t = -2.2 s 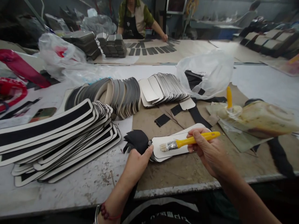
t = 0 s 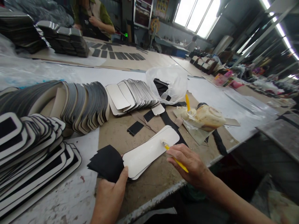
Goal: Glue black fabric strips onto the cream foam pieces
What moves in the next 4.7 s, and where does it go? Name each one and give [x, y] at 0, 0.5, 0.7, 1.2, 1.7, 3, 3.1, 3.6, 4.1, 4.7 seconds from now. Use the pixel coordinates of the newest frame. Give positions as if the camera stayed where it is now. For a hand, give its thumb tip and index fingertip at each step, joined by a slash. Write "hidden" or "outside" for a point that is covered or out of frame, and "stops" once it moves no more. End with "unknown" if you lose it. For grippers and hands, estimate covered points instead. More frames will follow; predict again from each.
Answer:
yellow-handled glue brush: [175, 157] [159, 169] [174, 154] [142, 194] [167, 176] [137, 151] [138, 151] [136, 152] [174, 137] [162, 137]
bunch of black fabric strips: [107, 163] [107, 164] [95, 170] [97, 191] [124, 199] [103, 161] [104, 161] [106, 159] [99, 164] [89, 171]
cream foam piece: [150, 150] [150, 150] [150, 150] [150, 150] [150, 150] [150, 150] [150, 150] [150, 150] [150, 150] [143, 151]
single black fabric strip: hidden hidden hidden hidden [153, 171] [135, 160] [135, 160] [136, 159] [149, 153] [142, 155]
left hand: [127, 164]/[127, 163] [127, 166]/[127, 164] [117, 166]/[120, 166] [124, 195]/[127, 218] [148, 207]/outside [124, 162]/[122, 171] [124, 162]/[123, 171] [128, 159]/[127, 157] [124, 163]/[121, 164] [116, 167]/[110, 167]
right hand: [172, 156]/[167, 151] [160, 171]/[154, 167] [183, 149]/[174, 149] [116, 187]/[129, 188] [156, 157]/[158, 161] [134, 158]/[139, 159] [134, 158]/[138, 159] [134, 159]/[137, 158] [167, 141]/[172, 144] [160, 140]/[162, 139]

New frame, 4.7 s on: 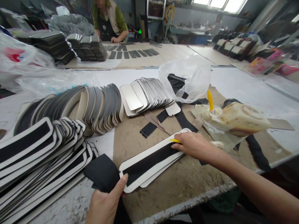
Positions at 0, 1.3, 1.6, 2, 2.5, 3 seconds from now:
yellow-handled glue brush: [178, 141] [203, 138] [209, 148] [214, 150] [207, 157] [193, 160]
bunch of black fabric strips: [103, 173] [80, 196] [79, 197] [78, 198] [76, 200] [80, 191]
cream foam piece: [154, 160] [153, 187] [157, 189] [160, 187] [143, 190] [119, 194]
single black fabric strip: [154, 161] [151, 171] [152, 172] [156, 171] [159, 165] [139, 170]
left hand: [127, 172]/[122, 170] [117, 188]/[105, 180] unknown
right hand: [174, 145]/[177, 144] [188, 143]/[192, 140] [192, 146]/[202, 155] [194, 148]/[201, 154] [189, 147]/[194, 148] [174, 145]/[187, 154]

